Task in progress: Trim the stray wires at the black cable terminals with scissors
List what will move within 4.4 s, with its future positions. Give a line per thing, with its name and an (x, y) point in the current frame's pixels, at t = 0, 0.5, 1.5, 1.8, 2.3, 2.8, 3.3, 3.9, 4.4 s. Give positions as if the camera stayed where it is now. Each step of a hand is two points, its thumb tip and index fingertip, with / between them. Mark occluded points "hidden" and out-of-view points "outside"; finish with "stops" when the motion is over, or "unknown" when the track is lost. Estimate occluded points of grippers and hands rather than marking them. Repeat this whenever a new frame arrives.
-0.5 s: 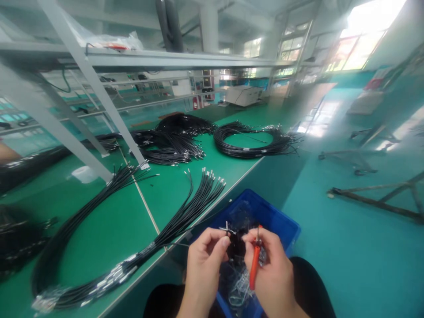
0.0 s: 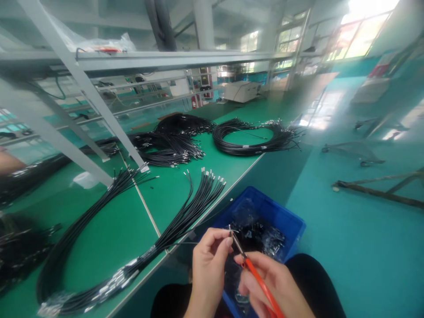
red-handled scissors: (250, 267) (254, 266) (260, 275) (263, 275) (271, 252) (275, 269) (270, 265) (272, 274) (271, 254)
thin black cable with metal terminal: (229, 231) (235, 233) (239, 237) (239, 238) (250, 243) (241, 238) (240, 241) (242, 239) (249, 249)
left hand: (232, 238)/(233, 237) (236, 242)/(238, 241) (238, 241)/(243, 243) (238, 242)/(242, 245) (246, 249)/(250, 255) (236, 244)/(240, 248) (237, 245)/(241, 250) (235, 245)/(240, 247) (244, 251)/(249, 260)
right hand: (237, 268)/(236, 264) (238, 262)/(237, 259) (243, 278)/(248, 276) (247, 283)/(250, 277) (252, 238)/(259, 229) (262, 285)/(256, 266) (260, 278)/(254, 268) (261, 293)/(262, 279) (245, 244)/(257, 230)

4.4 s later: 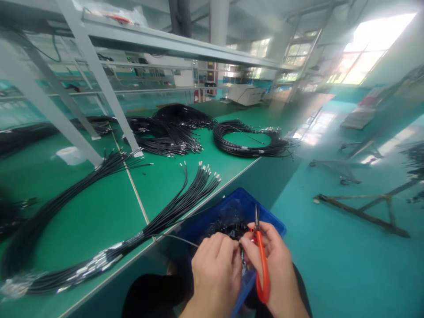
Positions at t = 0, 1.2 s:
red-handled scissors: (260, 249) (254, 265)
thin black cable with metal terminal: (239, 243) (232, 234)
left hand: (235, 245)/(238, 253) (227, 240)/(227, 247)
right hand: (237, 238)/(249, 227) (239, 276)/(242, 269)

